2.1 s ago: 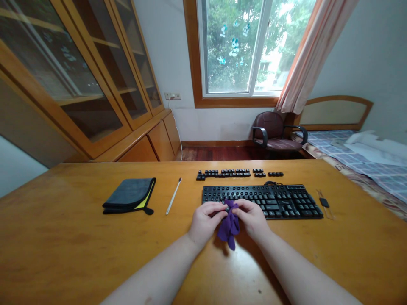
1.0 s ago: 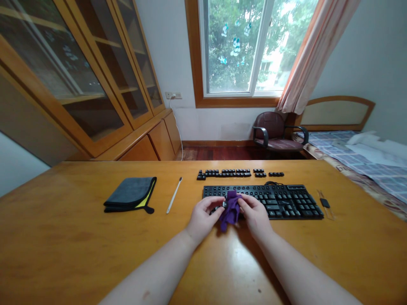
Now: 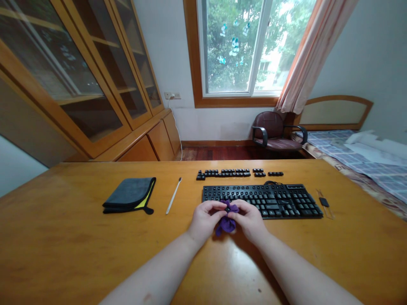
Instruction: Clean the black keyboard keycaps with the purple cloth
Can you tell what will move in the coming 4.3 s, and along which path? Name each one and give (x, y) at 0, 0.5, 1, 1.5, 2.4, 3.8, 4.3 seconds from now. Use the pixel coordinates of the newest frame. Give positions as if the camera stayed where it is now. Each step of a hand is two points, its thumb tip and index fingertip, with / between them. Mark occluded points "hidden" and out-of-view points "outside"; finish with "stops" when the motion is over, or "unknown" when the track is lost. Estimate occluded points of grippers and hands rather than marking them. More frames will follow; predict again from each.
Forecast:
purple cloth: (227, 221) (230, 220) (234, 208) (230, 208) (231, 219) (240, 232) (242, 230)
black keycap: (228, 209) (227, 209) (224, 204) (225, 206) (226, 211) (225, 208) (213, 197)
left hand: (225, 211)/(226, 208) (226, 212)/(225, 207) (224, 209)/(220, 198) (222, 210)/(221, 198) (223, 216)/(227, 207) (225, 210)/(229, 204) (213, 196)/(214, 193)
right hand: (228, 214)/(228, 210) (231, 209)/(230, 209) (243, 196)/(235, 197) (239, 202)/(231, 193) (229, 207)/(230, 209) (229, 209)/(226, 205) (231, 203)/(228, 203)

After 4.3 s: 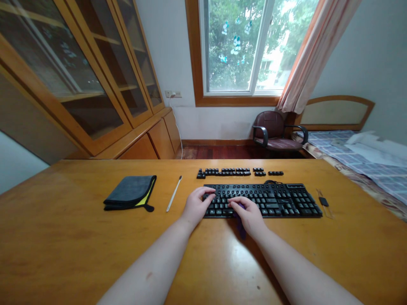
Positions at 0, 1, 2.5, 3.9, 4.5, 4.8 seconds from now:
purple cloth: (242, 228) (242, 229) (241, 228) (241, 229) (241, 229) (237, 206)
black keycap: (203, 176) (203, 176) (203, 176) (204, 177) (203, 176) (215, 194)
left hand: (213, 195)/(215, 192) (217, 194)/(218, 192) (218, 201)/(223, 199) (204, 180)/(206, 178) (203, 180)/(205, 177) (216, 193)/(216, 189)
right hand: (231, 202)/(228, 202) (231, 202)/(228, 202) (230, 203)/(227, 203) (230, 203)/(227, 204) (231, 203)/(227, 204) (238, 208)/(235, 199)

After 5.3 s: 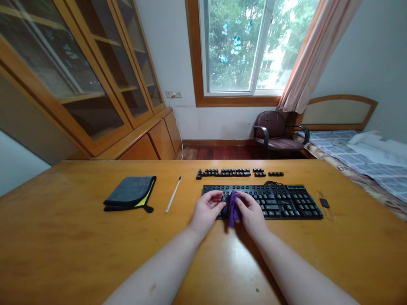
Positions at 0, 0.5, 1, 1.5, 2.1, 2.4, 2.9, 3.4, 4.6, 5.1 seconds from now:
purple cloth: (233, 208) (230, 216) (227, 219) (232, 218) (229, 216) (229, 212) (229, 216) (232, 208) stops
left hand: (224, 204)/(222, 194) (226, 205)/(226, 200) (227, 207)/(228, 202) (230, 211)/(229, 201) (228, 208)/(229, 199) (228, 206)/(225, 198) (229, 207)/(228, 201) (228, 205)/(227, 196) (228, 209)/(230, 202) (227, 206)/(225, 197)
right hand: (236, 198)/(233, 193) (231, 205)/(227, 195) (231, 208)/(229, 203) (234, 204)/(230, 204) (233, 204)/(232, 199) (233, 204)/(230, 195) (231, 206)/(230, 205) (236, 201)/(233, 198) (233, 200)/(232, 202) (233, 202)/(233, 202)

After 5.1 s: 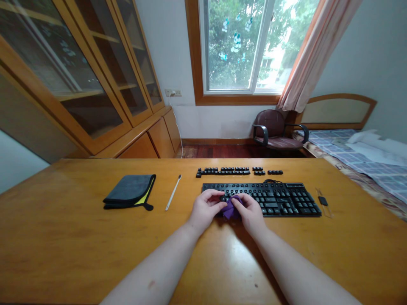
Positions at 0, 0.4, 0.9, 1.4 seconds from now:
black keycap: (224, 199) (214, 190) (211, 191) (211, 193)
left hand: (227, 204)/(224, 194) (213, 192)/(215, 188) stops

